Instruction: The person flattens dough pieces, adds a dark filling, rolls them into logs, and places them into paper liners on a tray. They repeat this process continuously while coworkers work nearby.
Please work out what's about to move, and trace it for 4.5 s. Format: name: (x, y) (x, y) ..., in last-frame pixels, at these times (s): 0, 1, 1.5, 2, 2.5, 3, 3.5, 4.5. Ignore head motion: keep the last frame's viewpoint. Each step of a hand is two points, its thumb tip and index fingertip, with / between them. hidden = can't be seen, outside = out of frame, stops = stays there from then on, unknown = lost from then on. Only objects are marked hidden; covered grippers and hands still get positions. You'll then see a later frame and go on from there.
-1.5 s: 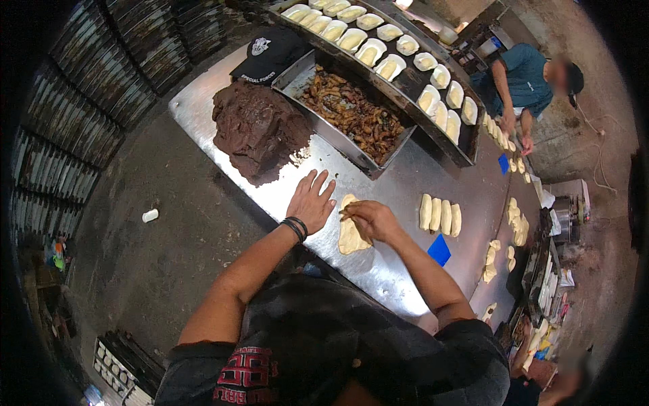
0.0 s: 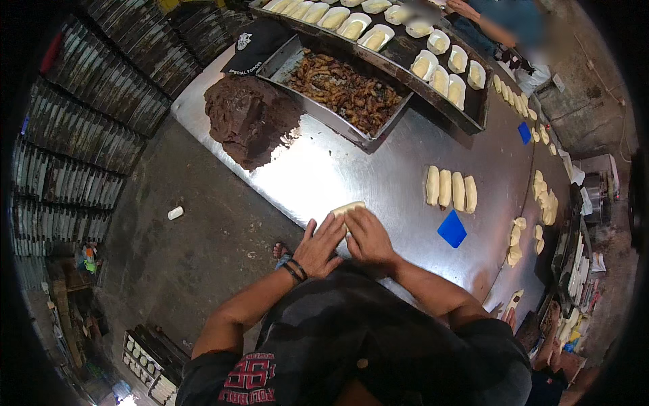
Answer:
pale dough piece: (348, 209) (344, 225) (343, 233) (478, 198) stops
pale dough piece: hidden hidden hidden hidden (511, 223) (446, 145) (300, 182) (342, 195)
left hand: (341, 259)/(343, 231) (288, 246)/(292, 236) (311, 192)/(314, 185) (308, 195)/(307, 187) (304, 198)/(302, 182) (404, 131)/(409, 125) (256, 133)/(274, 169) (346, 206)/(350, 179)
right hand: (355, 240)/(349, 220) (335, 233)/(340, 212) (335, 240)/(339, 224) (477, 182)/(469, 187) (508, 218)/(514, 222) (451, 150)/(456, 133) (337, 143)/(325, 167) (341, 236)/(348, 231)

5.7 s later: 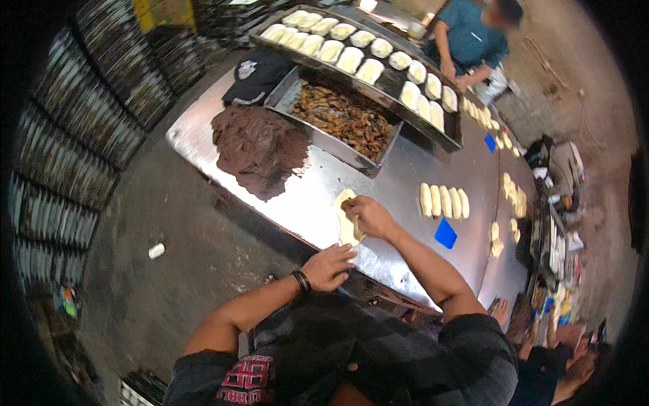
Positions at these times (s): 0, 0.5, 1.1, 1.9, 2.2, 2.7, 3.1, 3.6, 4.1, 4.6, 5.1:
pale dough piece: (348, 218) (350, 218) (350, 218) (350, 218) (350, 218) (346, 218) (346, 216) (352, 226) (351, 231) (353, 235) (342, 245)
browned banana slice: hidden hidden hidden (369, 126) (354, 177) hidden hidden hidden hidden hidden hidden
left hand: (346, 276)/(355, 258) (322, 216)/(323, 199) (321, 215)/(321, 199) (327, 215)/(327, 201) (327, 209)/(324, 193) (340, 207)/(332, 199) (340, 238)/(344, 226) (348, 270)/(348, 240) (348, 275)/(346, 245) (348, 280)/(348, 250) (296, 274)/(297, 263)
right hand: (354, 219)/(346, 210) (365, 170)/(359, 162) (354, 126)/(351, 120) (366, 127)/(372, 125) (359, 178)/(357, 174) (340, 205)/(337, 192) (357, 234)/(349, 223) (360, 248)/(352, 231) (358, 257)/(351, 237) (354, 262)/(351, 241) (339, 233)/(343, 214)

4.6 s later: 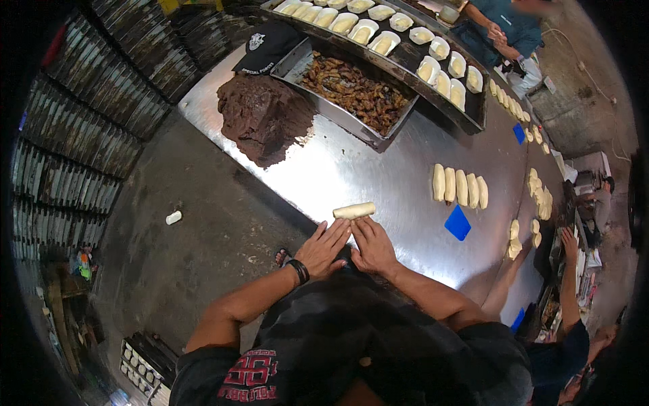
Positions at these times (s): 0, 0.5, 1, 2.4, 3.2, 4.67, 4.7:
pale dough piece: (354, 211) (342, 221) (348, 207) (426, 182) stops
left hand: (345, 259)/(349, 227) (290, 246)/(293, 234) (312, 180)/(314, 176) (316, 204)/(317, 189) (310, 198)/(314, 175) (417, 206)/(413, 208) (421, 201)/(418, 202)
right hand: (353, 240)/(351, 217) (341, 208)/(346, 188) (345, 213)/(350, 196) (487, 220)/(494, 216) (496, 245)/(502, 247) (495, 228)/(496, 234) (495, 226)/(497, 232)

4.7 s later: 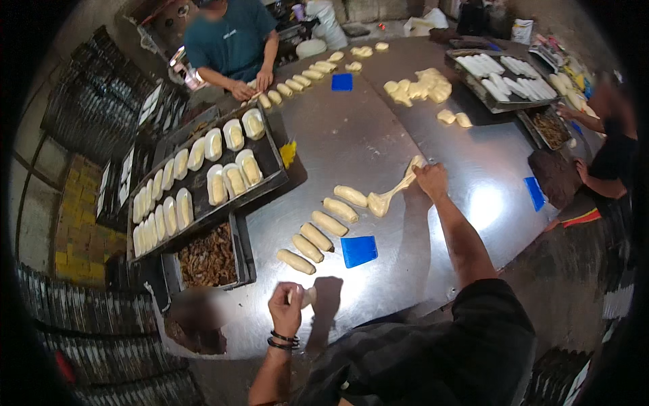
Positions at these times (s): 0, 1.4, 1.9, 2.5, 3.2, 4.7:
pale dough piece: (303, 296) (264, 232) (269, 227) stops
pale dough piece: (415, 167) (464, 150) (304, 225) (197, 375) outside outside
pale dough piece: (378, 204) (452, 165) (383, 181) (302, 201) stops
left hand: (298, 286)/(299, 289) (287, 234)/(287, 225) (288, 215)/(296, 207) (186, 346)/(203, 327) (170, 401)/(187, 392) (237, 341)/(249, 336)
right hand: (414, 171)/(423, 169) (464, 161)/(467, 141) (311, 226)/(312, 207) (215, 328)/(221, 323) (185, 394)/(190, 388) (256, 324)/(265, 303)

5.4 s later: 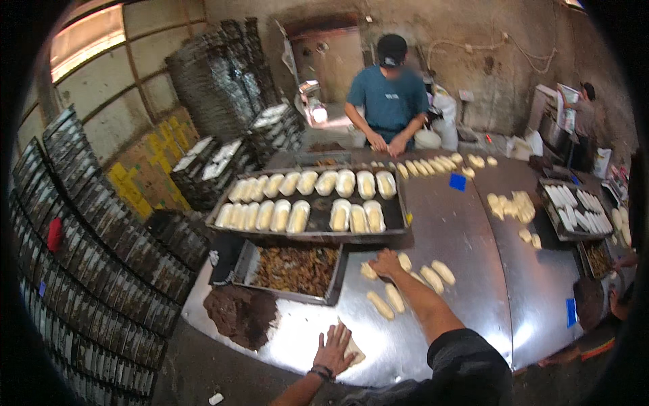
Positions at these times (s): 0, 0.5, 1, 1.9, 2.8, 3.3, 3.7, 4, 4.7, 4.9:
pale dough piece: (370, 270) (311, 322) (262, 357) (347, 345) (361, 347) (349, 339) (342, 346) (348, 345) stops
pale dough piece: (350, 347) (390, 349) stops
dab of chocolate filling: hidden hidden hidden hidden hidden (285, 321) (339, 335) stops
left hand: (356, 352)/(347, 330) (290, 316)/(299, 314) (239, 341)/(264, 348) (342, 346)/(335, 333) (369, 353)/(359, 341) (368, 376)/(368, 352) (358, 383)/(358, 365) (353, 358)/(344, 335) (309, 358)/(308, 355) (309, 359)/(309, 357)
right hand: (370, 262)/(378, 259) (318, 319)/(312, 310) (265, 329)/(271, 339) (379, 397)/(391, 374) (282, 326)/(274, 320) (293, 319)/(296, 317) (356, 345)/(345, 336) (361, 347)/(354, 345) (293, 256)/(289, 246) (295, 256)/(292, 246)

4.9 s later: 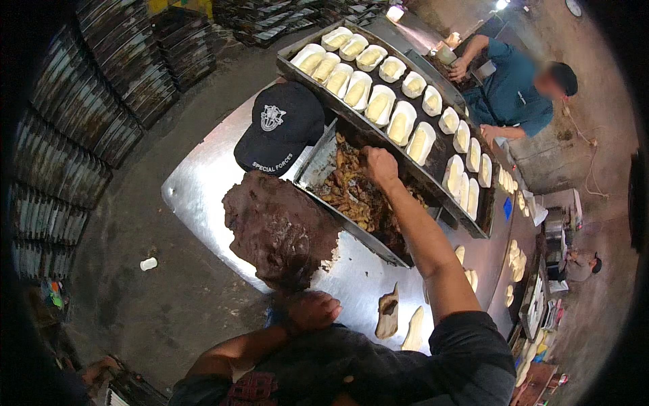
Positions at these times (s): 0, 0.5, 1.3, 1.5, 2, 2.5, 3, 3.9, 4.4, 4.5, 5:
pale dough piece: (387, 314) (387, 314) (384, 316) (385, 314) (382, 319) (380, 320) (374, 328) (407, 301) (418, 291) stops
pale dough piece: (459, 254) (459, 254) (459, 254) (459, 254) (459, 254) (459, 254) (459, 254) (459, 254) (451, 250) (447, 246) (383, 294)
browned banana slice: (362, 159) (388, 277) hidden hidden hidden hidden hidden hidden hidden hidden hidden
left hand: (336, 312)/(334, 308) (334, 299)/(335, 289) (374, 313)/(375, 307) (370, 336)/(375, 323) (361, 348)/(373, 328) (356, 348)/(369, 326) (349, 355)/(357, 341) (343, 308)/(346, 301) (342, 312)/(344, 304) (341, 311)/(343, 304) (385, 268)/(380, 274)
right hand: (363, 167)/(365, 151) (398, 276)/(396, 269) (385, 307)/(384, 300) (389, 329)/(386, 321) (381, 340)/(379, 324) (376, 340)/(375, 325) (375, 323)/(380, 318) (401, 316)/(413, 305) (452, 250)/(453, 253) (445, 244)/(450, 245) (379, 297)/(390, 282)

